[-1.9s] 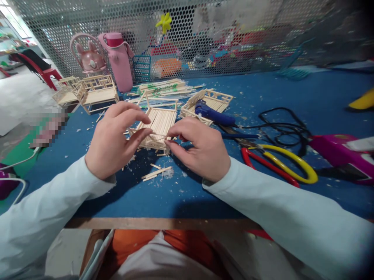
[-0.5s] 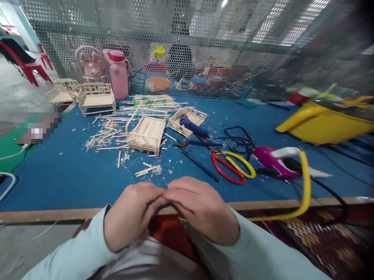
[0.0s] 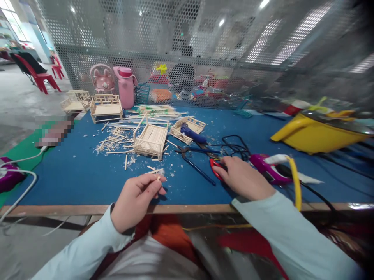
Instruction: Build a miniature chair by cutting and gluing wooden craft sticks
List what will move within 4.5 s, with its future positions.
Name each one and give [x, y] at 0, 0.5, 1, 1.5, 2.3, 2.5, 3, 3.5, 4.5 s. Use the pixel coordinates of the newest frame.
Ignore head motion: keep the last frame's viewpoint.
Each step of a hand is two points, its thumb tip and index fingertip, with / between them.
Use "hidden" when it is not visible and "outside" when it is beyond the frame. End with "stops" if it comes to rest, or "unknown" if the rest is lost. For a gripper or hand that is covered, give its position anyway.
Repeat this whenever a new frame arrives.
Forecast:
scissors with red and yellow handles: [217, 162] [231, 173] [211, 206] [194, 196] [194, 198] [194, 197] [204, 171] [203, 169] [180, 186]
short wooden stick: [159, 178] [156, 174] [173, 177] hidden hidden hidden [171, 181] [170, 177] [167, 155]
left hand: [164, 179]/[167, 182] [167, 179]/[164, 174] [186, 182]/[181, 179] [168, 183]/[178, 183] [162, 185]/[172, 184] [163, 185]/[173, 189] [171, 183]/[175, 187] [172, 182]/[172, 172] [166, 156]/[166, 158]
right hand: [214, 164]/[217, 165] [243, 182]/[233, 171] [202, 224]/[181, 187] [177, 225]/[178, 178] [184, 239]/[177, 181] [182, 236]/[177, 180] [173, 179]/[179, 163] [175, 173]/[181, 160] [175, 194]/[159, 163]

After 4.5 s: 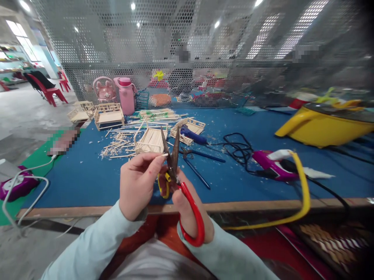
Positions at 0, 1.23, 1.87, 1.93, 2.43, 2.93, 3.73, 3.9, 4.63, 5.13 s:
scissors with red and yellow handles: [174, 182] [175, 185] [175, 187] [175, 187] [183, 182] [191, 178] [227, 165] stops
unfinished miniature wooden stick chair: [151, 140] [151, 140] [151, 140] [151, 140] [151, 140] [151, 140] [151, 140] [151, 140] [157, 143] [160, 143]
short wooden stick: [164, 156] [166, 159] [166, 160] [166, 161] [166, 162] [161, 161] [162, 160] [162, 154] [159, 147] [161, 147]
left hand: [164, 156]/[164, 158] [166, 162]/[168, 164] [165, 160]/[167, 165] [165, 160]/[167, 165] [165, 162]/[169, 167] [158, 163]/[161, 165] [162, 160]/[163, 163] [162, 155]/[165, 159] [153, 138]/[160, 128] [161, 149]/[168, 136]
right hand: [172, 190]/[158, 164] [183, 198]/[163, 190] [196, 220]/[154, 171] [193, 219]/[154, 170] unknown

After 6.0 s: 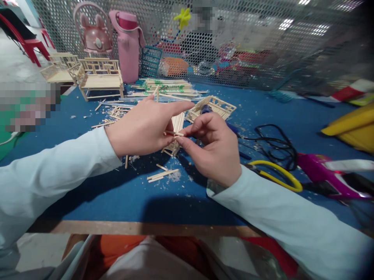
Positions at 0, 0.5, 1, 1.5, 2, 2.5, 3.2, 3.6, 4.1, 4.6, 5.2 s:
unfinished miniature wooden stick chair: [175, 128] [171, 128] [184, 118] [188, 133] [180, 130] [179, 130] [180, 130] [180, 129] [174, 128] [178, 125] [178, 125]
short wooden stick: [177, 135] [172, 134] [162, 136] [152, 139] [167, 134] [167, 135] [166, 135] [167, 134] [169, 136] [173, 140] [169, 138]
left hand: [173, 138]/[198, 111] [158, 138]/[187, 116] [177, 111]/[173, 86] [165, 141]/[164, 131] [168, 142]/[168, 133] [169, 138]/[167, 139] [169, 137]/[167, 141] [172, 139]/[169, 140] [167, 139]/[167, 143] [171, 140]/[170, 143] [171, 142]/[174, 141]
right hand: [176, 138]/[193, 133] [188, 144]/[189, 120] [232, 123]/[211, 99] [197, 131]/[189, 119] [186, 138]/[181, 128] [186, 138]/[181, 130] [186, 138]/[180, 130] [185, 140]/[183, 123] [180, 136]/[174, 127] [177, 149]/[175, 146] [174, 143]/[168, 140]

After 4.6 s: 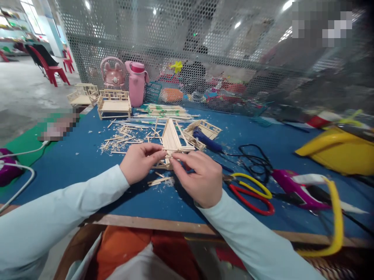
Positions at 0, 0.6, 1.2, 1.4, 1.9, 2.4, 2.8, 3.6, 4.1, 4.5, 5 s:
short wooden stick: [169, 153] [166, 152] [169, 153] [171, 151] [171, 151] [170, 151] [174, 149] [172, 150] [178, 145] stops
left hand: [168, 153]/[167, 156] [167, 155]/[170, 154] [170, 155]/[169, 154] [170, 154]/[168, 156] [170, 153]/[167, 147] [168, 153]/[166, 141] [171, 162]/[171, 153] [172, 151]/[168, 155] [176, 145]/[170, 149] [174, 146]/[172, 147] [174, 146]/[172, 150]
right hand: [172, 160]/[171, 158] [170, 155]/[165, 153] [171, 158]/[168, 161] [192, 154]/[185, 145] [178, 157]/[160, 130] [169, 155]/[158, 132] [170, 153]/[161, 125] [172, 156]/[157, 125] [174, 149]/[172, 121] stops

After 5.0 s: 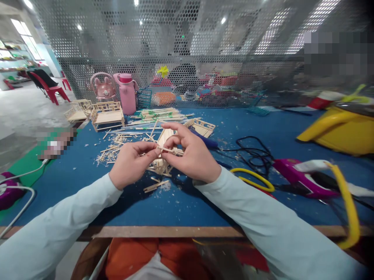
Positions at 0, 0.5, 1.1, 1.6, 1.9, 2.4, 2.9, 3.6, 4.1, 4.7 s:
unfinished miniature wooden stick chair: [165, 145] [159, 146] [158, 147] [159, 148] [159, 147] [159, 145] [157, 143] [154, 143] [157, 144] [158, 145]
short wooden stick: [167, 149] [154, 138] [156, 140] [157, 140] [156, 140] hidden hidden hidden hidden hidden
left hand: [164, 149]/[163, 153] [158, 140]/[154, 144] [160, 142]/[156, 146] [157, 146]/[157, 145] [158, 152]/[156, 146] [155, 150]/[155, 142] [154, 131]/[162, 119] [147, 144]/[144, 140] [149, 151]/[146, 147] [149, 151]/[146, 147]
right hand: [163, 152]/[160, 126] [167, 138]/[163, 133] [164, 140]/[158, 138] [164, 140]/[159, 138] [163, 140]/[159, 138] [169, 137]/[166, 139] [171, 139]/[173, 140] [167, 144]/[171, 145] [166, 144]/[166, 142] [167, 140]/[162, 146]

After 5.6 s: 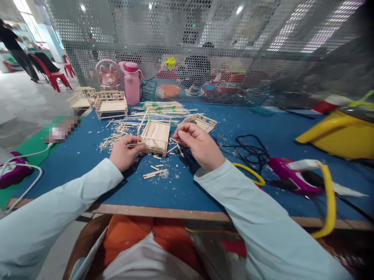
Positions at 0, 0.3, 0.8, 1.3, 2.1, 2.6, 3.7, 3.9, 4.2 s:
scissors with red and yellow handles: [244, 171] [244, 171] [228, 172] [249, 182] [186, 153] [189, 160] [187, 157] [188, 159] [196, 154]
left hand: [145, 145]/[142, 143] [154, 157]/[154, 159] [159, 161]/[159, 167] [185, 151]/[177, 154] [174, 154]/[174, 152] [169, 155]/[175, 157] [166, 154]/[173, 153] [167, 154]/[174, 155] [173, 150]/[172, 148]
right hand: [173, 134]/[173, 134] [196, 165]/[193, 168] [239, 178]/[232, 170] [224, 189]/[218, 167] [171, 174]/[178, 151] [175, 177]/[177, 156] [170, 180]/[175, 154] [172, 179]/[176, 155] [181, 167]/[176, 156]

